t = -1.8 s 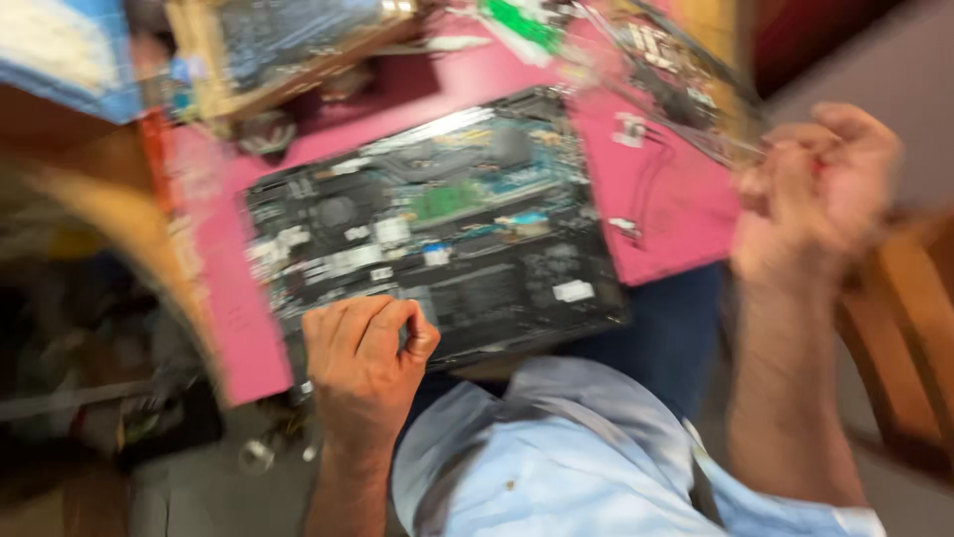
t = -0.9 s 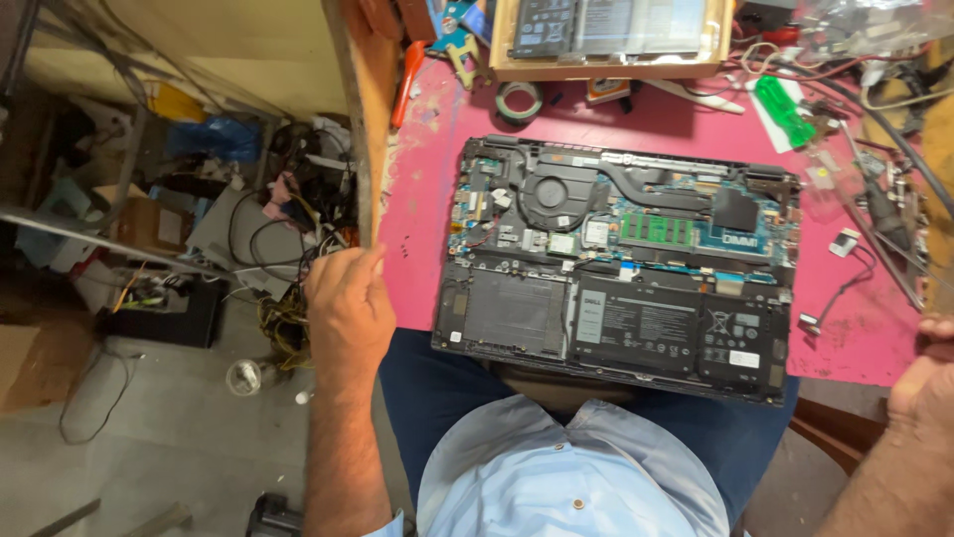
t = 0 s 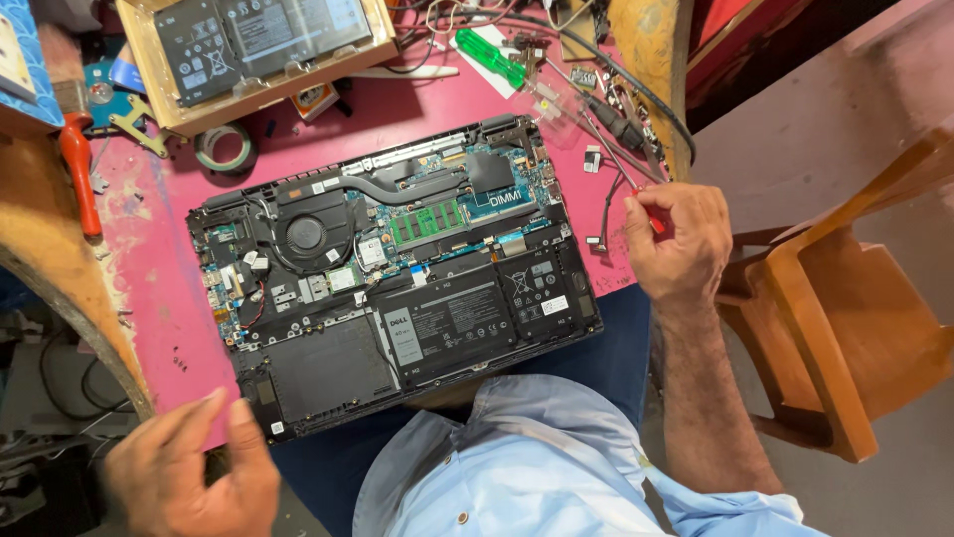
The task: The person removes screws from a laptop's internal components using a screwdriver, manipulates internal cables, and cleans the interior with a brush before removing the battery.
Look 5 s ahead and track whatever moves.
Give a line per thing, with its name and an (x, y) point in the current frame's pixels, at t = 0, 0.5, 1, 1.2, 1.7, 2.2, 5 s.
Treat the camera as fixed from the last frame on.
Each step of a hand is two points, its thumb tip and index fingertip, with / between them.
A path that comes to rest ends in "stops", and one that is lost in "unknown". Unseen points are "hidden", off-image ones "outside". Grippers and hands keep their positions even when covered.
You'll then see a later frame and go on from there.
red-handled screwdriver: (638, 200) (666, 177) stops
black Dell laptop battery: (477, 313) (477, 313) (486, 308) (486, 308) (480, 314) (498, 326) outside
left hand: (238, 407)/(221, 398) (503, 350)/(480, 262) (502, 343)/(499, 248) (499, 356)/(497, 253) (496, 361)/(494, 254) (520, 340)/(506, 306) outside
right hand: (627, 199)/(643, 199) (633, 197)/(674, 179) (633, 194)/(674, 174) (633, 196)/(670, 178) (632, 192)/(665, 177) (633, 189)/(662, 178) unknown

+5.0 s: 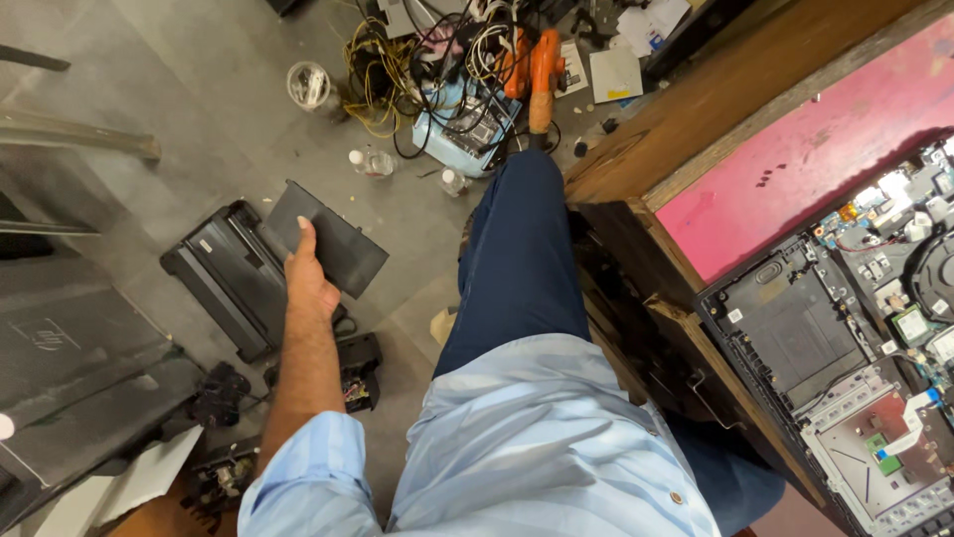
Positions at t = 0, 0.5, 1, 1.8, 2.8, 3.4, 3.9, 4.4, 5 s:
black Dell laptop battery: (325, 239) (394, 247) stops
left hand: (300, 219)/(322, 219) (330, 294)/(331, 321) (479, 310)/(464, 278) (515, 313)/(464, 246) (519, 268)/(498, 211) (516, 269)/(497, 220) (538, 251)/(517, 203) (539, 252)/(510, 199) (477, 308)/(459, 268)

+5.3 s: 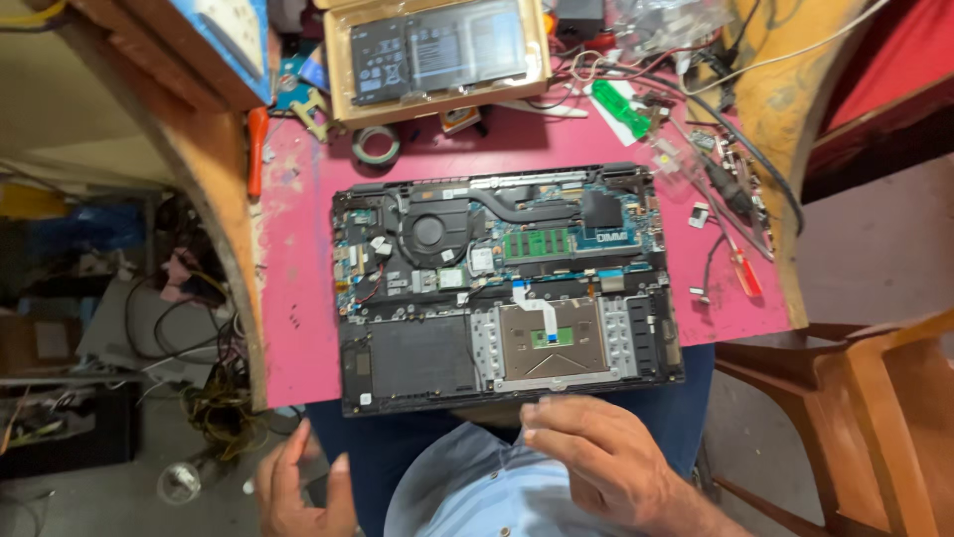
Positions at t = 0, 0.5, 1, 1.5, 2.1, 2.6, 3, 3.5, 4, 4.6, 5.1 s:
orange-handled paintbrush: (258, 127) (258, 127) (258, 127) (247, 119) (264, 112) (269, 249) (418, 458) (493, 444) (751, 302) (556, 363) (711, 325)
left hand: (344, 449)/(303, 429) (356, 432)/(295, 413) (290, 268)/(278, 260) (265, 135)/(264, 137) (257, 136)/(257, 141) (261, 274)/(252, 276) (407, 484)/(386, 454) (492, 478)/(470, 438) (361, 406)/(334, 328) (410, 392)/(381, 320) (454, 400)/(424, 332)
right hand: (555, 451)/(536, 431) (503, 494)/(503, 431) (816, 396)/(784, 359) (722, 378)/(740, 368) (697, 379)/(712, 370) (648, 398)/(662, 400) (491, 493)/(476, 418) (506, 492)/(492, 444) (803, 361)/(826, 343) (577, 391)/(586, 379) (668, 359)/(690, 341)

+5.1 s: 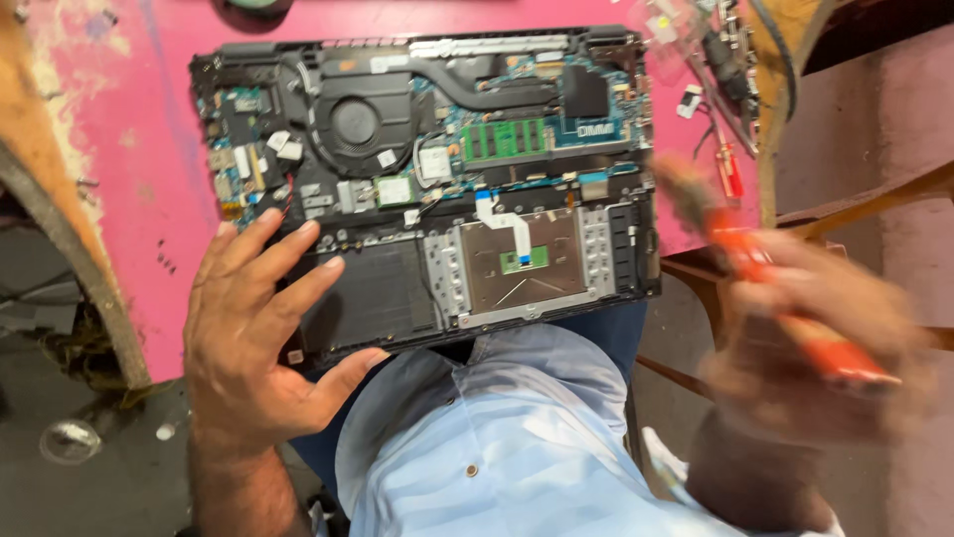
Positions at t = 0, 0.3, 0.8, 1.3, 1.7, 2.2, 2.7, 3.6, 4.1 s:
orange-handled paintbrush: (738, 251) (447, 356) (664, 274) (791, 263) (610, 334) (516, 360) (583, 284) (370, 358) (374, 398)
left hand: (388, 346)/(334, 265) (377, 345)/(323, 264) (376, 335)/(320, 251) (367, 332)/(311, 252) (370, 335)/(300, 247) (368, 367)/(285, 236) (311, 435)/(261, 240) (280, 461)/(217, 247) (252, 485)/(191, 247)
right hand: (665, 286)/(698, 266) (477, 425)/(501, 400) (664, 313)/(674, 307) (831, 271)/(837, 266) (641, 384)/(670, 353) (578, 365)/(602, 334) (568, 319)/(595, 301) (408, 415)/(399, 397) (420, 441)/(415, 432)

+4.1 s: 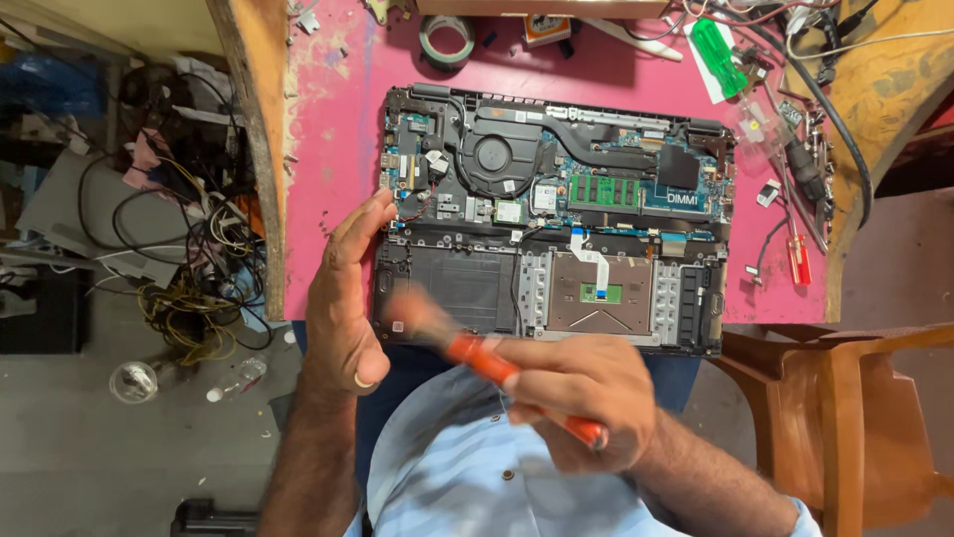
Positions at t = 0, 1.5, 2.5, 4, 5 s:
orange-handled paintbrush: (471, 351) (905, 368) (225, 269) (444, 180) (444, 180)
left hand: (376, 378)/(373, 204) (441, 352)/(368, 198) (260, 301)/(183, 275) (418, 190)/(388, 131) outside
right hand: (494, 403)/(501, 382) outside (678, 422)/(670, 403) (606, 351)/(596, 353) (608, 340)/(590, 343)

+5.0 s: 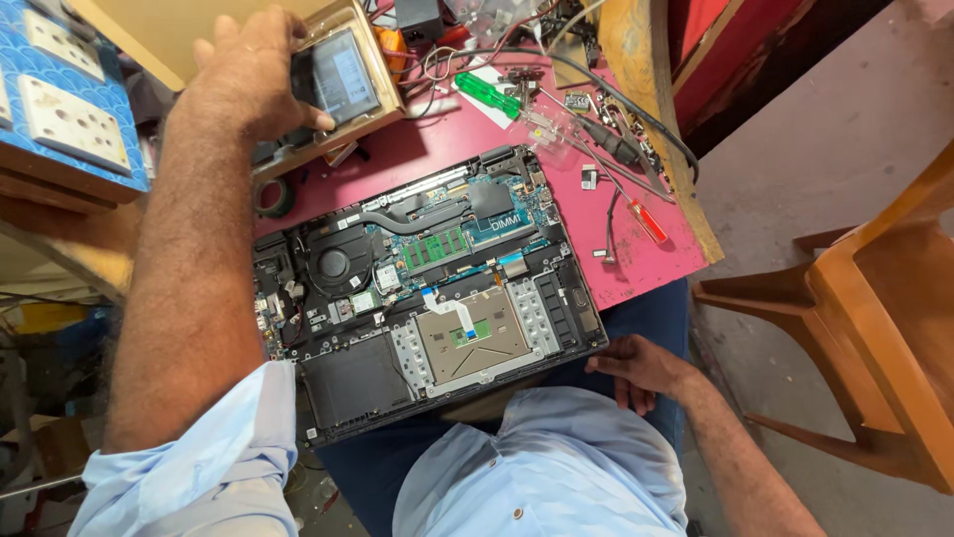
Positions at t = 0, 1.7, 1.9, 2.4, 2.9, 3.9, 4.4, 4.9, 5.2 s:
red-handled screwdriver: (632, 204) (632, 204) (632, 204) (632, 204) (632, 204) (632, 204) (649, 216) (462, 160) (478, 126)
black replacement battery in plastic wrap: (306, 92) (252, 52) (270, 53) (293, 84) (301, 111) stops
open cardboard box: (313, 101) (298, 111) (301, 104) (298, 93) (295, 118) stops
left hand: (329, 139)/(295, 28) (200, 37)/(208, 25) (262, 34)/(255, 13) (309, 65)/(271, 18) (242, 108)/(209, 75) (273, 430)/(250, 373) (277, 434)/(251, 377) (378, 437)/(254, 395) (383, 428)/(269, 415)
right hand: (595, 362)/(587, 370) (600, 359)/(590, 365) (600, 357)/(591, 364) (601, 358)/(598, 370) (609, 376)/(605, 378) (657, 247)/(676, 218) (660, 233)/(663, 213) (481, 167)/(483, 158) (486, 134)/(494, 126)

